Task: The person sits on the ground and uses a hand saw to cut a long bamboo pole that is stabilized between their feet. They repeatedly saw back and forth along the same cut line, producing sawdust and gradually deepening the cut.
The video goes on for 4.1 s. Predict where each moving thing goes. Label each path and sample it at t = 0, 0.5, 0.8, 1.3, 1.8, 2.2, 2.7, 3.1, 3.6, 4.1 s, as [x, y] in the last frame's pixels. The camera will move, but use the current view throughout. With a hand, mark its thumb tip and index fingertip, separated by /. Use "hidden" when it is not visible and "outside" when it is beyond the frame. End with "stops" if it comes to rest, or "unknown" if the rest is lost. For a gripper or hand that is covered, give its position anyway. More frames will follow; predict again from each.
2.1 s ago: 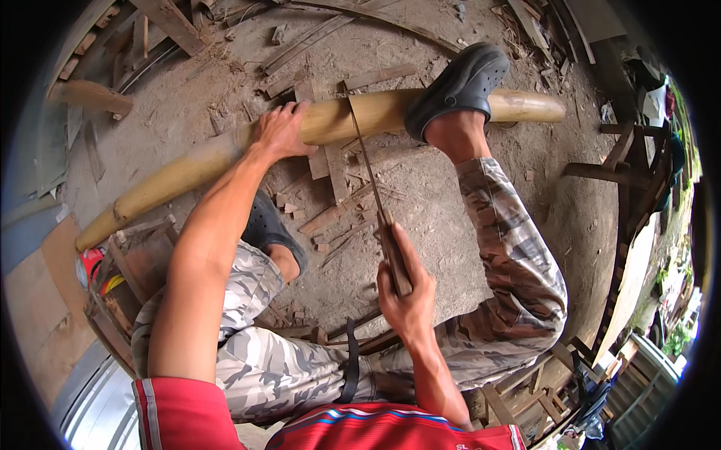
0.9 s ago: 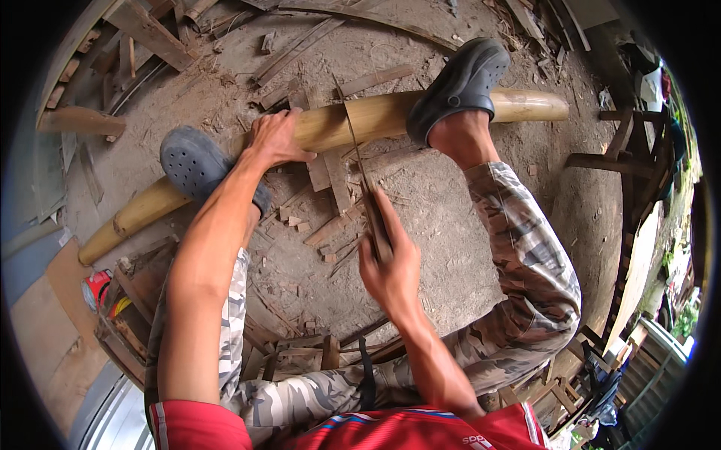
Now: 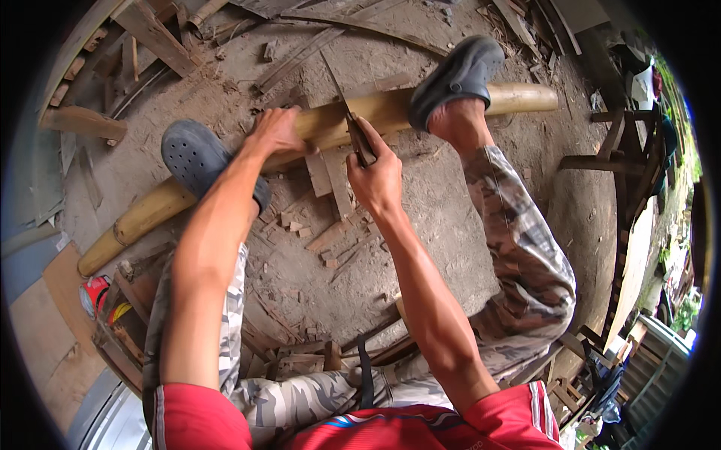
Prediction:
hand saw with wooden handle: [347, 110] [343, 105] [366, 200] [345, 136] [339, 110] [361, 185] [376, 214] [359, 169] [348, 121] [349, 138]
long bamboo pole: [319, 126] [317, 125] [308, 129] [308, 130] [312, 125] [308, 130] [313, 140] [313, 142] [319, 129] [314, 130]
left hand: [307, 153]/[292, 116] [305, 150]/[289, 116] [301, 155]/[285, 120] [301, 154]/[285, 119] [301, 147]/[286, 110] [304, 156]/[289, 119] [307, 166]/[291, 123] [307, 168]/[293, 124] [307, 158]/[291, 119] [307, 153]/[290, 116]
right hand: [357, 165]/[367, 127] [352, 165]/[360, 127] [380, 266]/[386, 219] [356, 198]/[364, 154] [347, 158]/[355, 118] [375, 248]/[385, 197] [386, 276]/[393, 225] [371, 223]/[379, 178] [358, 177]/[367, 136] [364, 189]/[373, 147]

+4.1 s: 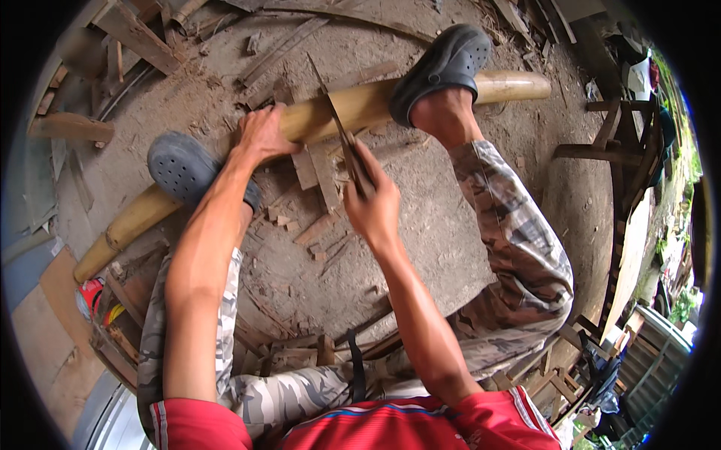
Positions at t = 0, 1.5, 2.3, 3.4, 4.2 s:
hand saw with wooden handle: [341, 129] [332, 93] [426, 297] [486, 333] [465, 261]
long bamboo pole: [308, 120] [314, 115] [328, 107] [294, 144] [298, 143]
left hand: [300, 144]/[283, 106] [299, 141]/[284, 108] [319, 143]/[294, 88] [287, 194]/[260, 153] [308, 182]/[307, 139]
right hand: [356, 182]/[367, 138] [334, 140]/[344, 108] [429, 364]/[449, 332] [476, 374]/[501, 353] [470, 345]/[488, 312]

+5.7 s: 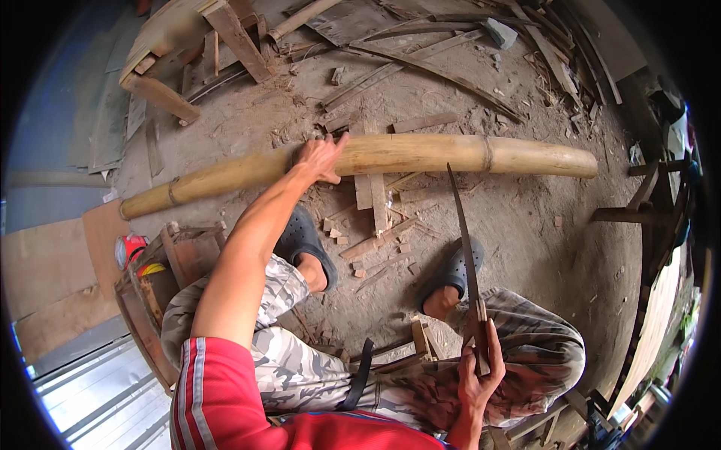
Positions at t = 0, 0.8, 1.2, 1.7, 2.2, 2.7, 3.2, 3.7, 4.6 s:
hand saw with wooden handle: [471, 273] [471, 276] [463, 292] [464, 283] [425, 235] [418, 236] [410, 209] [410, 195] [407, 173]
long bamboo pole: [351, 155] [359, 167] [365, 165] [373, 164] [370, 167] [386, 166] [382, 165] [379, 168] [373, 164]
left hand: [333, 181]/[342, 131] [346, 191]/[350, 146] [352, 190]/[352, 146] [352, 190]/[351, 147] [385, 172]/[360, 145] [400, 150]/[378, 144] [396, 148]/[375, 152] [389, 149]/[377, 151] [373, 189]/[365, 142]
right hand: [469, 353]/[487, 322] [468, 350]/[490, 320] [458, 372]/[485, 342] [453, 356]/[482, 323] [422, 296]/[448, 260] [407, 303]/[430, 270] [407, 257]/[422, 225] [414, 241]/[427, 205] [412, 216]/[423, 185]

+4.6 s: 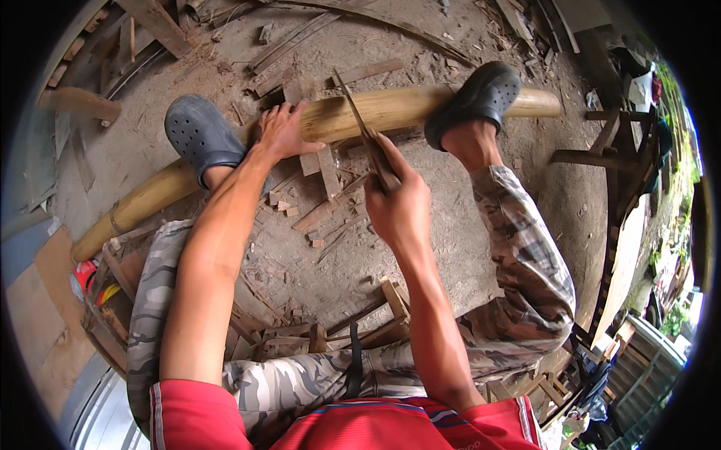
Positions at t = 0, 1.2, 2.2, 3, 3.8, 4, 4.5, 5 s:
hand saw with wooden handle: [363, 128] [369, 108] [370, 104] [366, 155] [385, 175] [383, 176] [363, 134] [360, 127]
long bamboo pole: [318, 121] [336, 115] [336, 115] [326, 114] [321, 117] [315, 121] [321, 117] [323, 115]
left hand: [321, 150]/[307, 99] [322, 144]/[312, 94] [324, 146]/[314, 95] [316, 143]/[303, 93] [331, 104]/[302, 99] [327, 100]/[301, 107] [320, 146]/[303, 96] [315, 141]/[302, 91]
right hand: [375, 177]/[384, 141] [373, 167]/[381, 127] [374, 161]/[385, 123] [367, 218]/[378, 174] [385, 242]/[407, 202] [392, 246]/[411, 202] [374, 194]/[381, 152] [370, 187]/[377, 143]

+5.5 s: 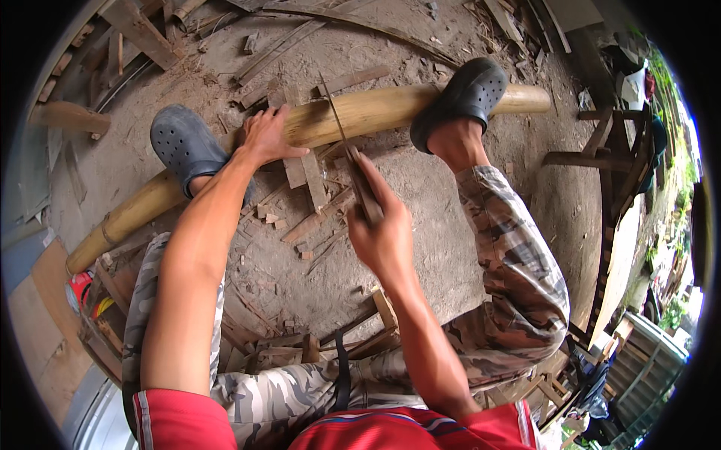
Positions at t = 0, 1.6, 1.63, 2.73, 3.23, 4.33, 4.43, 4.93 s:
hand saw with wooden handle: [345, 142] [351, 174] [359, 203] [353, 136] [362, 166] [356, 170] [346, 109] [348, 119]
long bamboo pole: [310, 125] [307, 129] [309, 129] [310, 124] [301, 124] [290, 130] [299, 122] [305, 121]
left hand: [305, 153]/[288, 103] [304, 156]/[285, 108] [302, 158]/[283, 110] [310, 152]/[294, 104] [311, 153]/[294, 101] [301, 103]/[275, 127] [311, 97]/[283, 118] [303, 99]/[279, 116]
right hand: [363, 209]/[371, 160] [368, 239]/[370, 191] [376, 276]/[377, 228] [360, 189]/[376, 145] [366, 238]/[392, 185] [376, 241]/[378, 190] [356, 156]/[364, 116] [359, 168]/[366, 126]

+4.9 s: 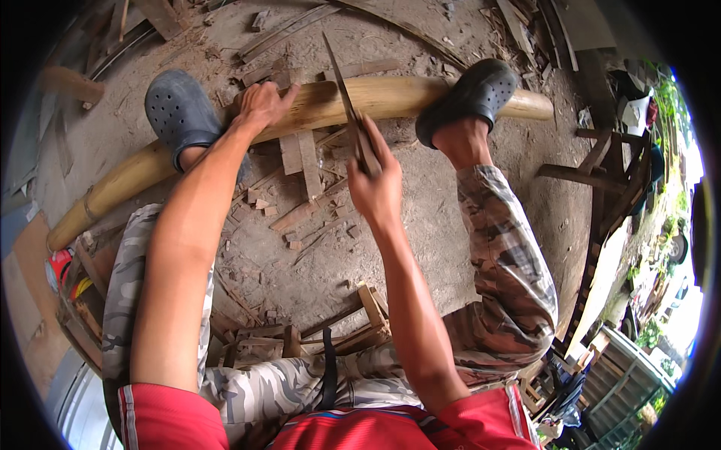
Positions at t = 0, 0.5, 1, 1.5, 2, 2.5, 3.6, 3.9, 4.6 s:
hand saw with wooden handle: [349, 108] [346, 118] [346, 137] [354, 154] [362, 182] [372, 200] [364, 193] [344, 118] [366, 208]
left hand: [301, 85]/[273, 101] [295, 88]/[269, 99] [290, 88]/[268, 98] [290, 90]/[268, 102] [287, 88]/[268, 98] [299, 142]/[279, 89] [296, 139]/[270, 91] [293, 131]/[270, 86] [294, 134]/[272, 88]
right hand: [356, 160]/[367, 118] [351, 175]/[363, 126] [353, 211]/[364, 158] [364, 233]/[376, 176] [376, 272]/[385, 216] [386, 288]/[397, 238] [375, 271]/[380, 221] [353, 181]/[364, 130] [375, 287]/[381, 237]

